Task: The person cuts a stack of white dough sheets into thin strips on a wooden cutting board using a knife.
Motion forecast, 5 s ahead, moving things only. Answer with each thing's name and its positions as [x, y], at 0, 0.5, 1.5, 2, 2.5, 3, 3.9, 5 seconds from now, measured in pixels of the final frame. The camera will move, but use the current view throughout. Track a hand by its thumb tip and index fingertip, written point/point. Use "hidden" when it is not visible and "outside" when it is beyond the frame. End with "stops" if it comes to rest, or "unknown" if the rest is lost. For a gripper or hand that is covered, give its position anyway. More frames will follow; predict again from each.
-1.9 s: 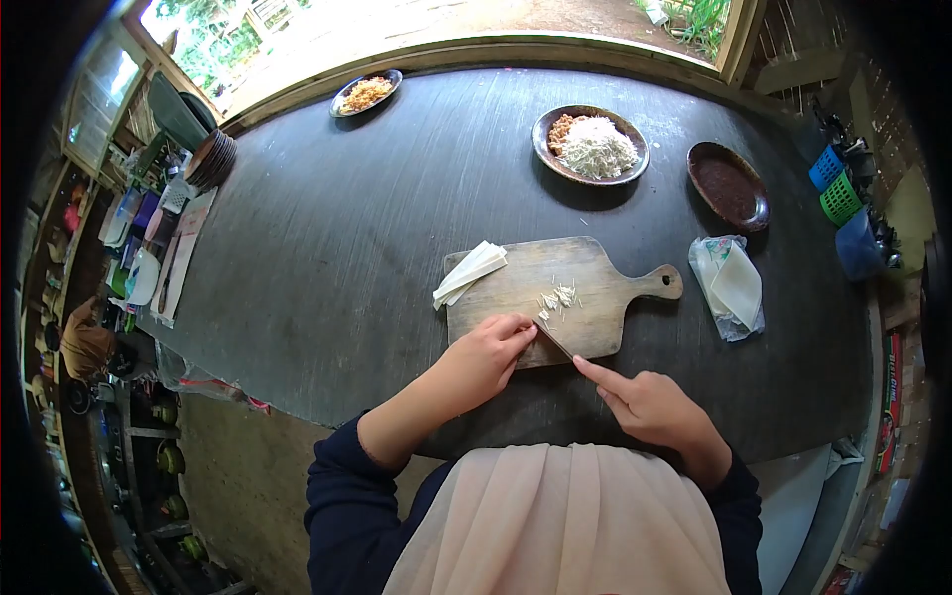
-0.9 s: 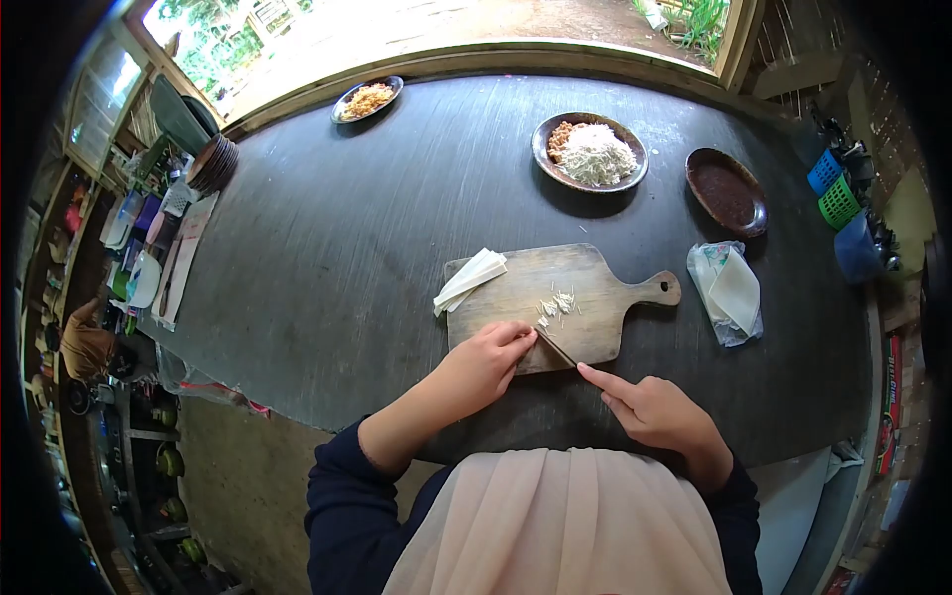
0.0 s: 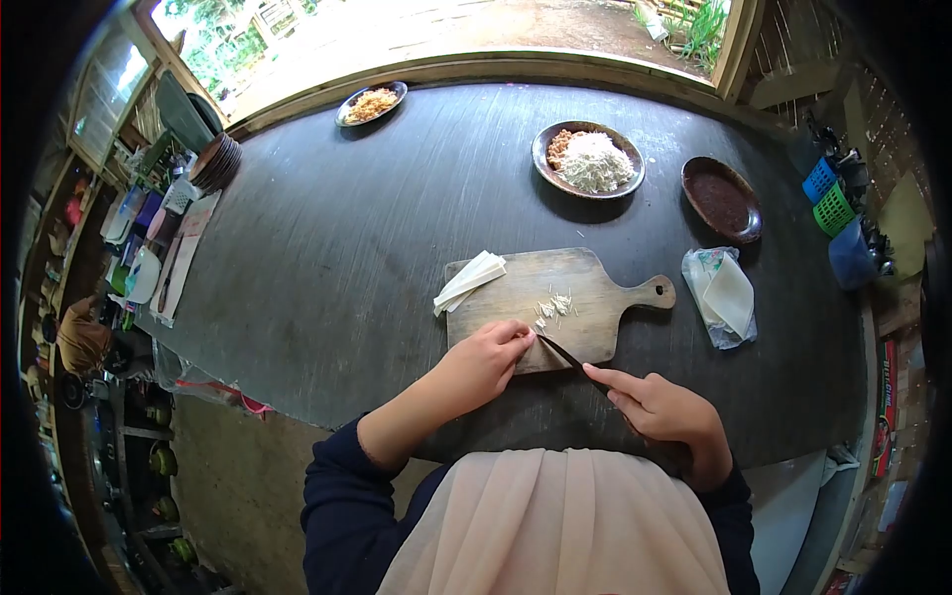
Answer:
right hand: [611, 398]/[587, 365] [599, 399]/[575, 364] [604, 408]/[579, 373] [597, 403]/[573, 368] [592, 397]/[568, 364] [601, 396]/[577, 363] stops

